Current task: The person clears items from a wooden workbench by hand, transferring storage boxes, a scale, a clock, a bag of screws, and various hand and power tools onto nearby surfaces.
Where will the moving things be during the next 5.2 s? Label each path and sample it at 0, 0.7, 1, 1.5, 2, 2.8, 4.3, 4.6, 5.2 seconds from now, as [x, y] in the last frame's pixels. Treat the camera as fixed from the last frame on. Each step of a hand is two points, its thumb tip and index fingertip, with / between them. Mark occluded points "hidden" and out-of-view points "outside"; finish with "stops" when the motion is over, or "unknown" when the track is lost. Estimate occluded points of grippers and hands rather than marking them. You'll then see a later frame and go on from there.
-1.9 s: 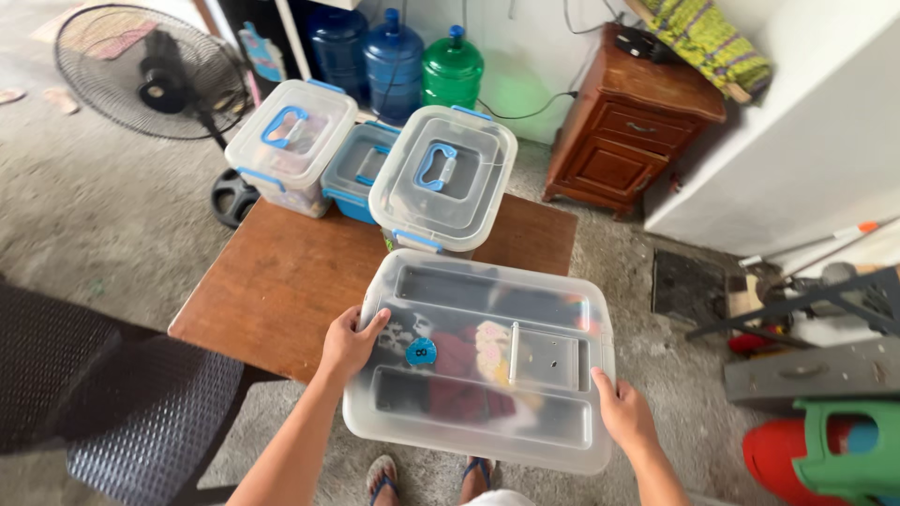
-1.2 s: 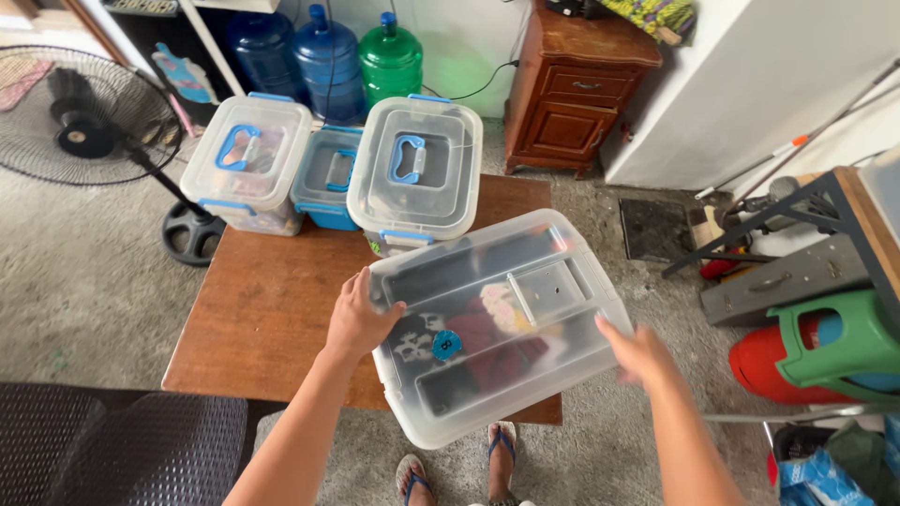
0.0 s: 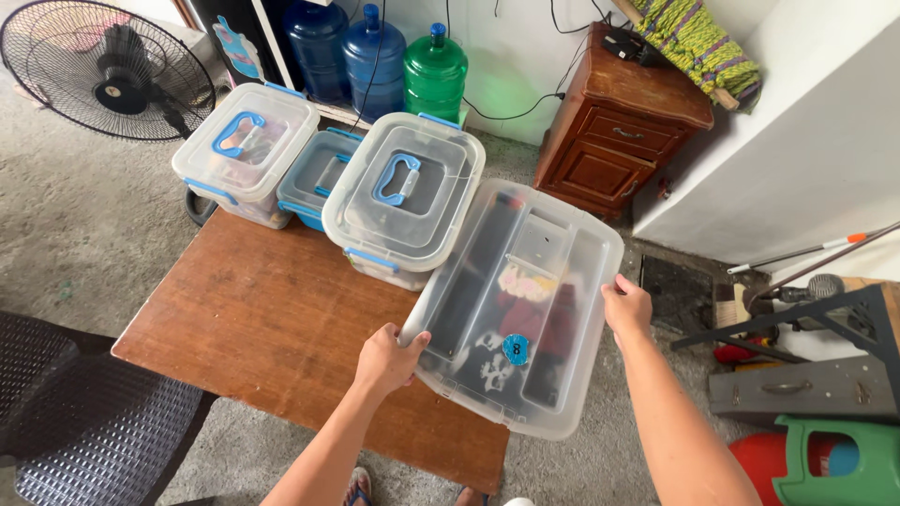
flat clear storage box with blue sticker: [515, 306] [505, 288] [504, 288] [506, 282] [508, 281] [506, 269] [514, 282] stops
left hand: [429, 333]/[407, 346] [424, 322]/[401, 336] [423, 319]/[401, 331] [424, 318]/[398, 329] [421, 311]/[400, 320] [424, 306]/[399, 311] outside/[750, 462] [832, 443]/[790, 421] outside
right hand: [603, 286]/[616, 276] [587, 260]/[600, 250] [585, 259]/[597, 248] [578, 280]/[593, 270] [573, 293]/[579, 279] [570, 283]/[584, 270] outside outside outside

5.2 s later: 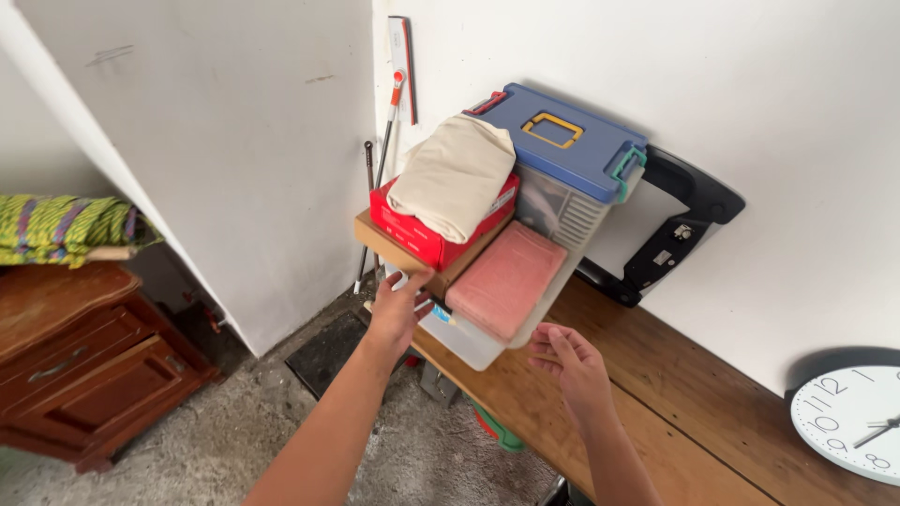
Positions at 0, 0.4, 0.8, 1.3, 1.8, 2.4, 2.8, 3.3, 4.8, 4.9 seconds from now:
stack of cardboard box, red box and cream cloth: [444, 200] [441, 187] [423, 195] [368, 238] [293, 455] outside outside outside hidden hidden
left hand: [428, 273]/[403, 272] [431, 265]/[411, 257] [402, 276]/[402, 271] [336, 329]/[347, 309] outside/[265, 477] outside outside outside [427, 317]/[399, 305] [439, 288]/[406, 284]
right hand: [558, 332]/[540, 329] [555, 306]/[541, 302] [556, 292]/[544, 289] [514, 288]/[508, 273] [420, 318]/[388, 316] [224, 490]/[200, 465] outside outside [553, 276]/[558, 262] [537, 263]/[546, 249]

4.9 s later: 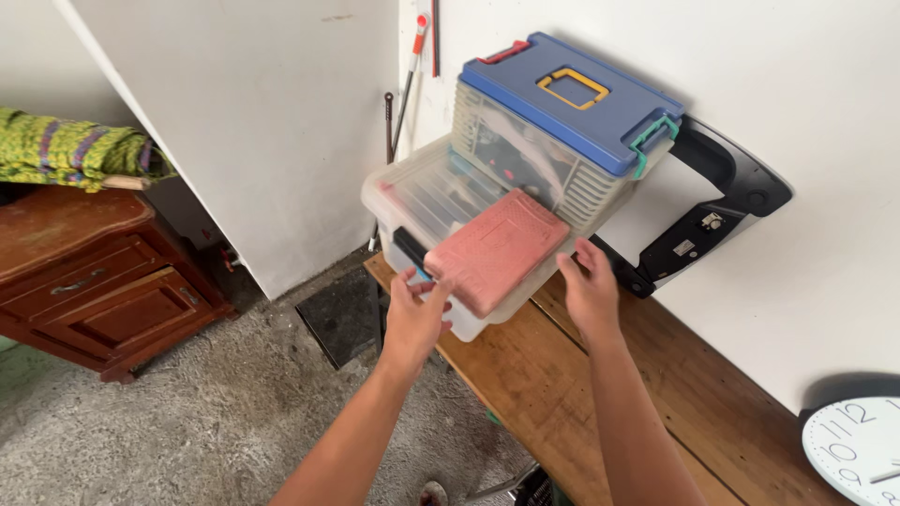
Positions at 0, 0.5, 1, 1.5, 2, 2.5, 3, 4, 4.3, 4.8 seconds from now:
pink plastic case: [496, 252] [490, 236] [304, 353] outside outside outside stops
blue-lidded storage box with yellow handle: [560, 124] [560, 124] [560, 124] [560, 124] [560, 124] [560, 124] [560, 124] [560, 124] [540, 27] [523, 37]
left hand: [451, 279]/[417, 270] [441, 270]/[431, 266] [266, 357]/[274, 333] outside outside outside [141, 432]/[139, 424] [454, 169]/[444, 165] [470, 102]/[449, 102] [489, 93]/[482, 96]
right hand: [566, 258]/[578, 242] [550, 239]/[565, 227] [430, 286]/[419, 282] outside outside outside [383, 331]/[380, 319] [636, 165]/[656, 173] [628, 156]/[665, 168] [625, 175]/[647, 168]

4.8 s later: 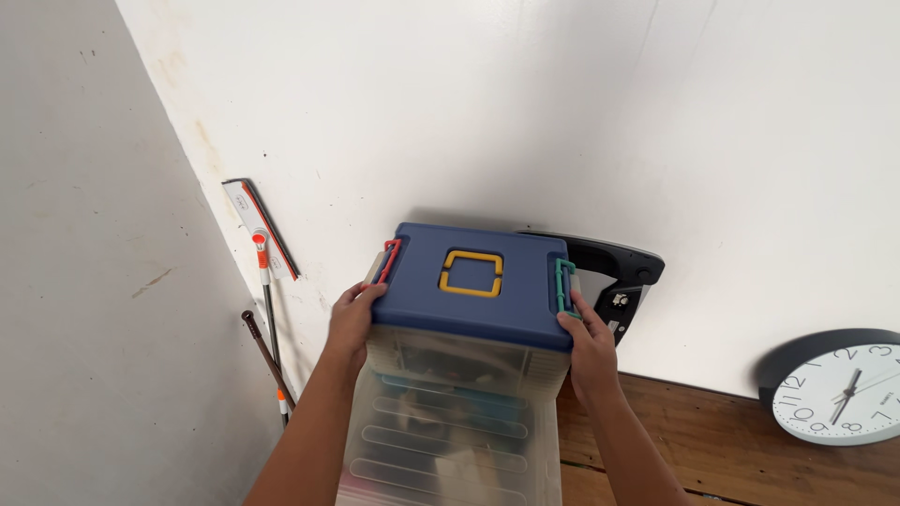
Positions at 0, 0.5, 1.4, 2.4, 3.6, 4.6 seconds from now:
blue-lidded storage box with yellow handle: [468, 295] [426, 347] outside hidden hidden hidden
left hand: [384, 287]/[370, 284] [295, 364]/[307, 362] unknown
right hand: [565, 314]/[569, 292] [544, 337]/[535, 302] outside unknown

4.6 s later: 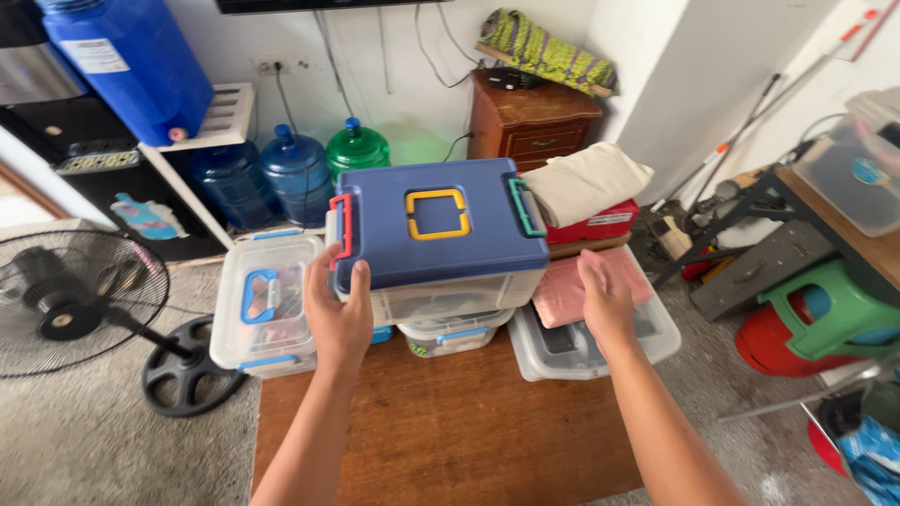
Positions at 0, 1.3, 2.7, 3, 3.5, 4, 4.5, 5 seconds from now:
left hand: [360, 263]/[338, 247] [865, 434]/[837, 413] outside outside outside outside outside outside/[876, 235]
right hand: [583, 263]/[582, 253] outside outside outside outside outside outside outside

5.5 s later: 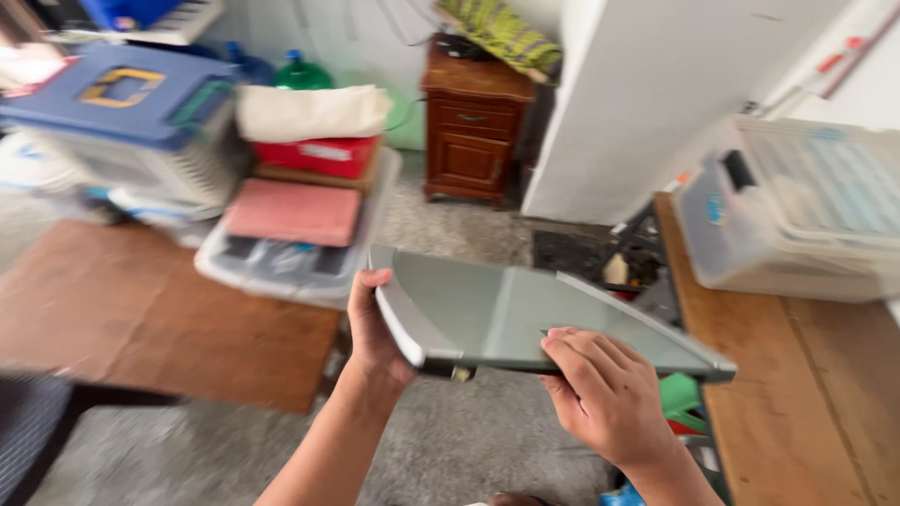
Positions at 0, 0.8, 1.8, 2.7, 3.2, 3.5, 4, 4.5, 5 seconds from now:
glass bathroom scale with black underside: [527, 316] [343, 229] [230, 117] [246, 111] [226, 115] [226, 115] [226, 115] hidden hidden
left hand: [383, 269]/[436, 265] [169, 257]/[214, 206] [117, 104]/[117, 93] [157, 80]/[140, 66] [201, 88]/[188, 67] [208, 91]/[220, 86] [333, 208]/[347, 197] [506, 259]/[515, 258] [609, 196]/[612, 198]
right hand: [540, 366]/[552, 342] [492, 161]/[485, 169] [335, 113]/[338, 108] [328, 122]/[349, 121] [369, 139]/[391, 135] [424, 195]/[439, 194] [589, 368]/[587, 350] outside/[790, 491] [856, 403]/[841, 390]

